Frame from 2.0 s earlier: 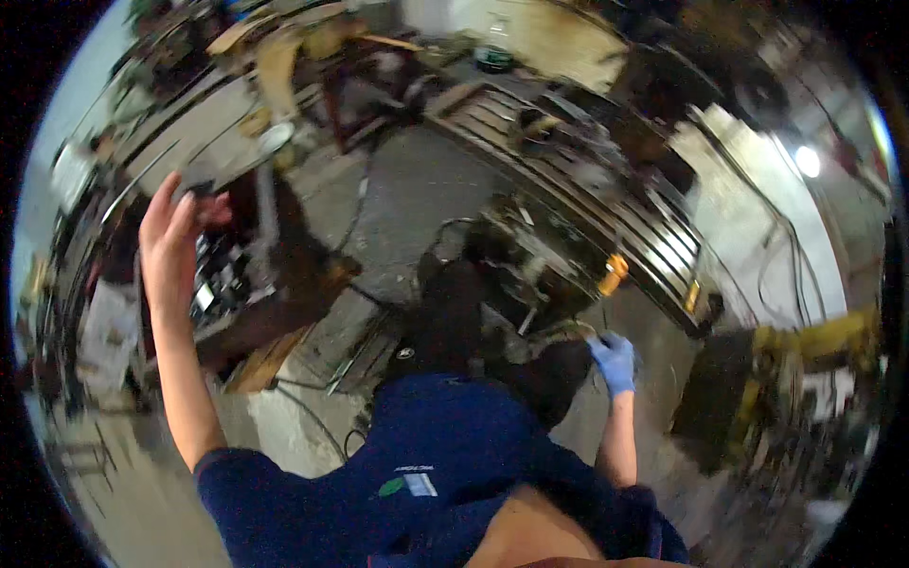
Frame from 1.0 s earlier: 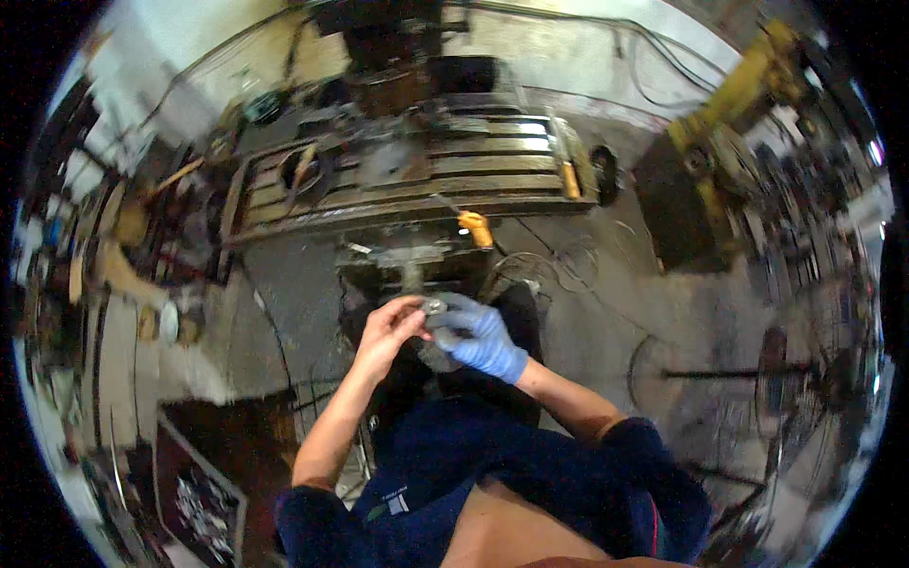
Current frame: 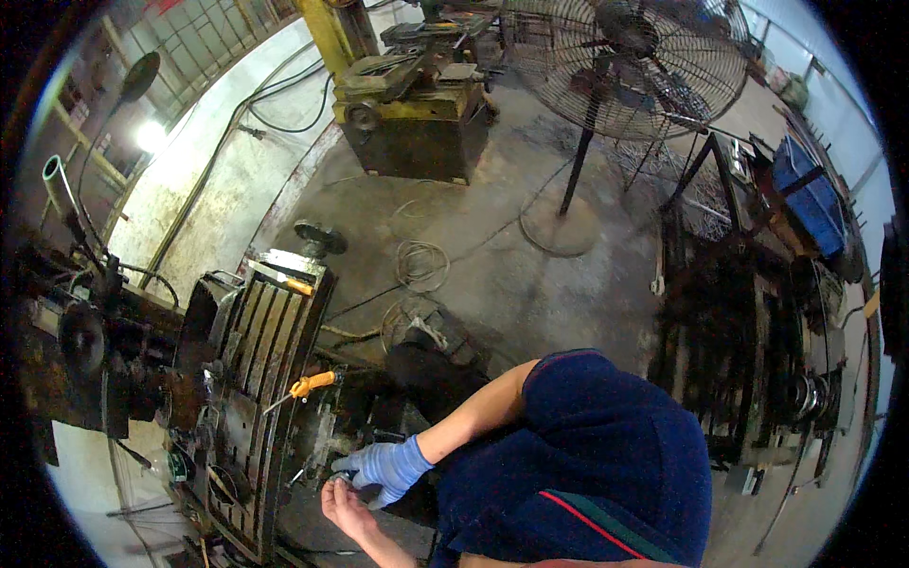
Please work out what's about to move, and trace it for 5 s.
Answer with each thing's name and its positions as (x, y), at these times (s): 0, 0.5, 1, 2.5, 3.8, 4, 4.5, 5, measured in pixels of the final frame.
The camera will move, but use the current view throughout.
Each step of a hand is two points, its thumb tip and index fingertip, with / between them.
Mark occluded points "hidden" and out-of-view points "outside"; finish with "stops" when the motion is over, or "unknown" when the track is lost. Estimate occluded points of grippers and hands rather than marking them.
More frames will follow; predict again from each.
long machine feed lever: (74, 224) (74, 224) (74, 224) (125, 302) (138, 330) (140, 330) (137, 336) (123, 337)
small metal block: (342, 479) (245, 468) (216, 425) (211, 418) (197, 449) (197, 449) (197, 449) hidden
left hand: (338, 481)/(335, 478) (269, 458)/(265, 457) (232, 416)/(226, 413) (225, 410)/(217, 419) outside outside outside outside
right hand: (380, 504)/(350, 488) (389, 428)/(377, 417) (405, 373)/(397, 365) (164, 226)/(163, 237) (198, 259)/(199, 279) (204, 266)/(206, 282) (200, 261)/(191, 270) (181, 245)/(167, 249)

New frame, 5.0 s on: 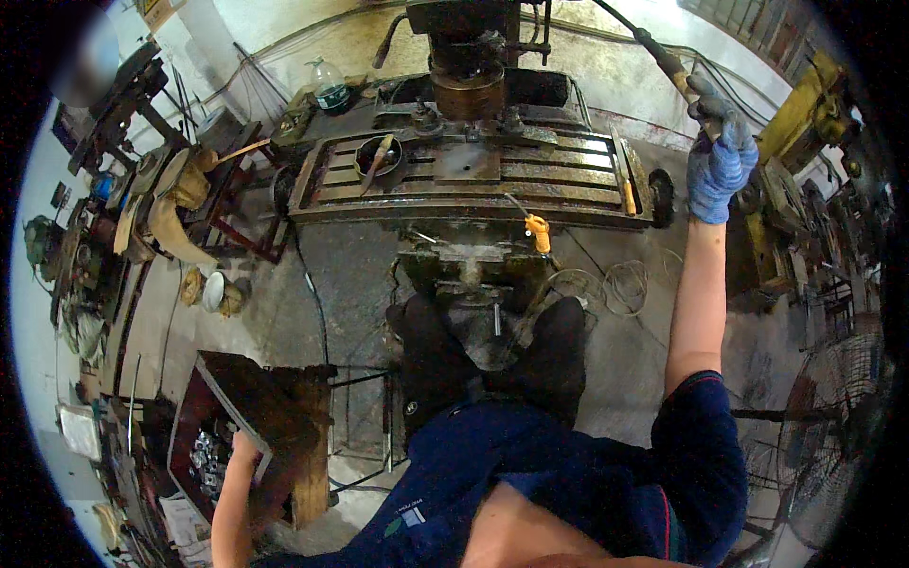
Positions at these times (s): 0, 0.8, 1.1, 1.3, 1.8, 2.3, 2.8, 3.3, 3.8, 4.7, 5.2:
yellow air blow gun: (535, 227) (535, 227) (535, 227) (535, 227) (541, 225) (525, 194) (525, 162) (538, 261) (538, 216) (537, 228) (537, 228)
long machine feed lever: (665, 60) (682, 8) outside outside outside stops
small metal block: hidden hidden (189, 414) (202, 410) (383, 254) (418, 294) (403, 273) (456, 239) (469, 154) (471, 139) (470, 136)
left hand: (257, 433)/(252, 428) (256, 437)/(251, 416) (184, 414)/(186, 411) (180, 399)/(182, 389) (367, 244)/(380, 241) (409, 278)/(422, 277) (402, 273)/(410, 264) (454, 227)/(460, 226) (468, 155)/(469, 151) (471, 151)/(470, 143) (473, 142)/(459, 132)
right hand: (732, 120)/(709, 93) (755, 41)/(754, 35) (761, 140)/(758, 126) (631, 214)/(624, 217) (535, 240)/(539, 239) (539, 222)/(559, 214) (530, 193)/(555, 197) (558, 290)/(577, 286) (532, 235)/(535, 226) (617, 290)/(615, 285) (702, 201)/(704, 192)

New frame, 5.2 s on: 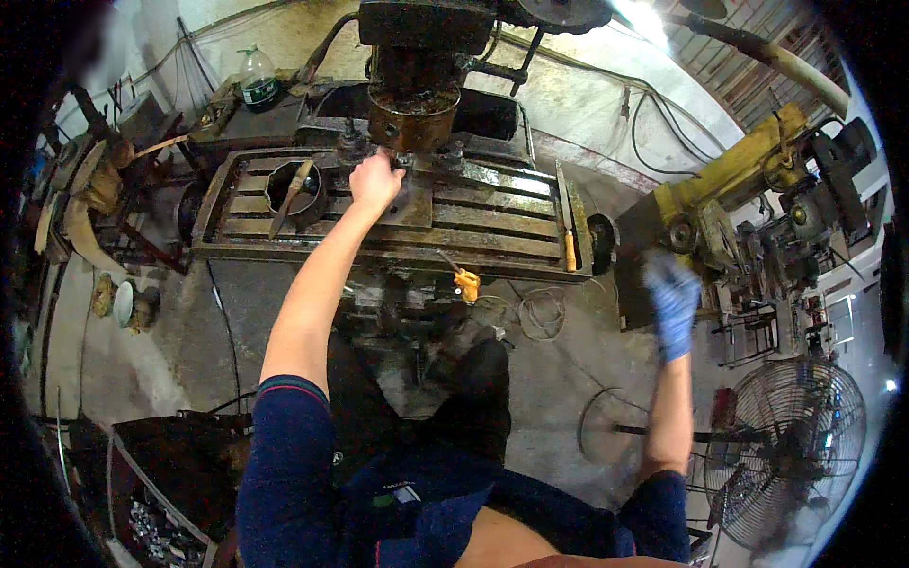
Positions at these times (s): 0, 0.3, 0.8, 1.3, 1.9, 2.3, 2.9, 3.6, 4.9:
long machine feed lever: (750, 43) (748, 42) (689, 124) (681, 131) (674, 125) (678, 130) (677, 116) (676, 120) (657, 135)
wooden-handled oil brush: (290, 196) (290, 196) (290, 196) (290, 196) (290, 196) (292, 192) (284, 196) (248, 217) (374, 181)
left hand: (401, 172)/(387, 159) (402, 171)/(386, 165) (401, 173)/(383, 169) (400, 173)/(383, 173) (394, 172)/(381, 164) (287, 213)/(274, 183) (277, 199)/(275, 196) (225, 222)/(227, 221) (352, 190)/(356, 187)

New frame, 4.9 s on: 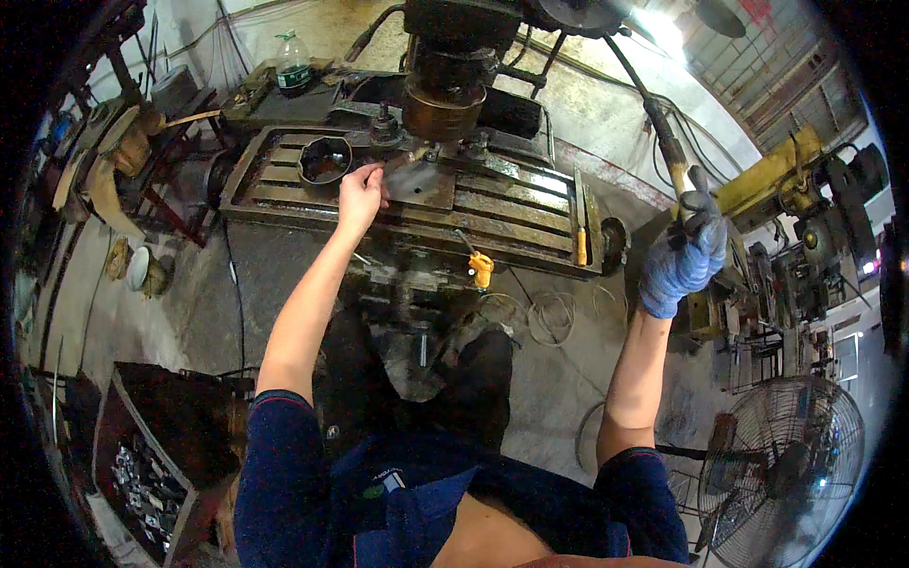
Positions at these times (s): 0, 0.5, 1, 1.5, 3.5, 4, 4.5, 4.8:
yellow air blow gun: (480, 266) (480, 266) (480, 266) (480, 266) (508, 254) (474, 219) (491, 192) (465, 243)
long machine feed lever: (666, 136) (654, 140) (662, 139) (686, 138) hidden (755, 43) stops
wooden-handled oil brush: (402, 163) (311, 156) (317, 162) stops
left hand: (380, 169)/(384, 168) (298, 172)/(296, 164) (280, 185)/(270, 165) (108, 402)/(99, 382) (178, 452)/(164, 436) (178, 437)/(169, 427) (175, 436)/(169, 428) (125, 426)/(121, 419)
right hand: (716, 219)/(698, 188) (693, 224)/(672, 201) (706, 225)/(687, 198) (729, 208)/(725, 180) (489, 269)/(502, 256) (477, 245)/(500, 241) (485, 219)/(506, 224) (463, 278)/(481, 272)

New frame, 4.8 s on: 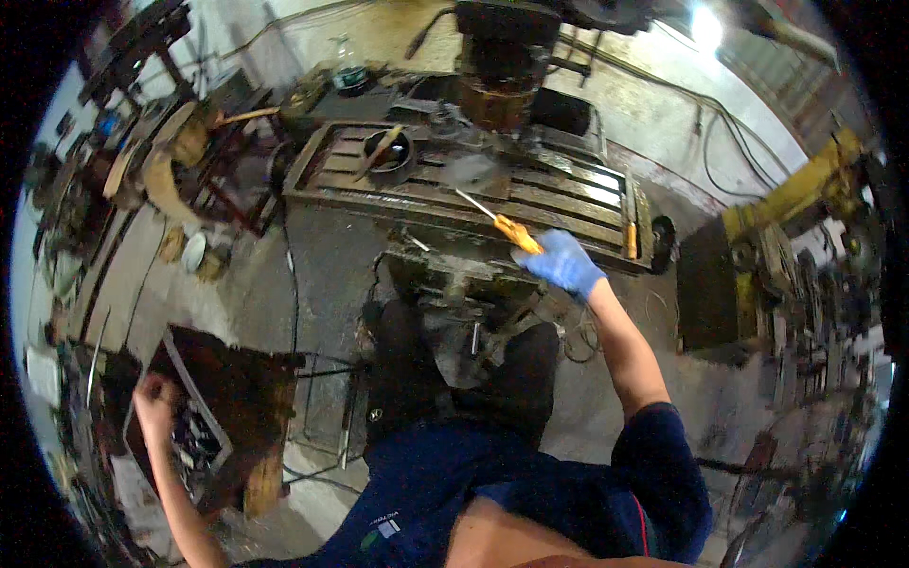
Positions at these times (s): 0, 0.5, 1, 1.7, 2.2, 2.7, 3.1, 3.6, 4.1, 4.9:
yellow air blow gun: (513, 230) (485, 303) (542, 255) (531, 251) stops
long machine feed lever: (767, 24) (767, 24) (767, 24) (767, 24) (767, 24) (767, 24) (767, 24) (714, 102) (707, 106) (701, 116)
small metal block: (159, 389) (378, 261) (443, 215) (473, 164) (467, 165) (477, 145) (474, 140) (473, 141) (477, 141) (480, 144)
left hand: (163, 395)/(159, 388) (379, 238)/(392, 241) (455, 209)/(446, 204) (474, 158)/(459, 165) (462, 177)/(461, 167) (478, 154)/(470, 146) (473, 150)/(457, 142) (474, 152)/(459, 145) (477, 150)/(463, 143) (439, 166)/(437, 157)
right hand: (511, 264)/(529, 260) (496, 329)/(515, 323) (542, 286)/(544, 285) (522, 260)/(526, 254) (569, 303)/(569, 299) (617, 315)/(616, 313) (835, 94)/(816, 60) (796, 194)/(772, 177) (775, 194)/(755, 174) (756, 197)/(729, 178)

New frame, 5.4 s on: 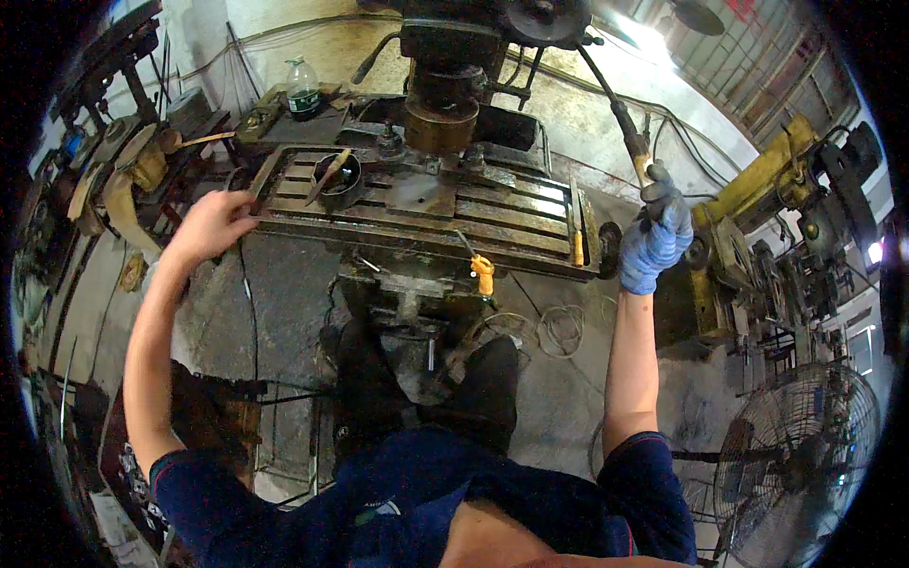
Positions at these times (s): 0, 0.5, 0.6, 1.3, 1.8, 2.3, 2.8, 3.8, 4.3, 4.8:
yellow air blow gun: (481, 270) (481, 270) (481, 270) (481, 270) (481, 270) (481, 270) (479, 267) (472, 252) (497, 238) (481, 266)
long machine feed lever: (629, 132) (626, 134) (629, 132) (643, 121) (678, 88) (690, 63) (703, 37) stops
small metal block: hidden hidden hidden hidden (106, 372) (357, 264) (393, 292) (388, 268) (418, 184) (422, 183)
left hand: (251, 222)/(251, 205) (124, 338)/(120, 324) (116, 362)/(109, 346) (191, 449)/(189, 434) (97, 356)/(100, 355) (361, 270)/(360, 256) (391, 288)/(396, 278) (401, 272)/(395, 265) (422, 195)/(419, 182) (421, 190)/(421, 182)
right hand: (677, 204)/(651, 195) (667, 207)/(644, 216) (675, 207)/(650, 213) (700, 186)/(681, 171) (731, 130)/(736, 112) (553, 263)/(552, 263) (470, 283)/(477, 277) (479, 276)/(503, 278) (496, 263)/(505, 265) (475, 279)/(484, 274)

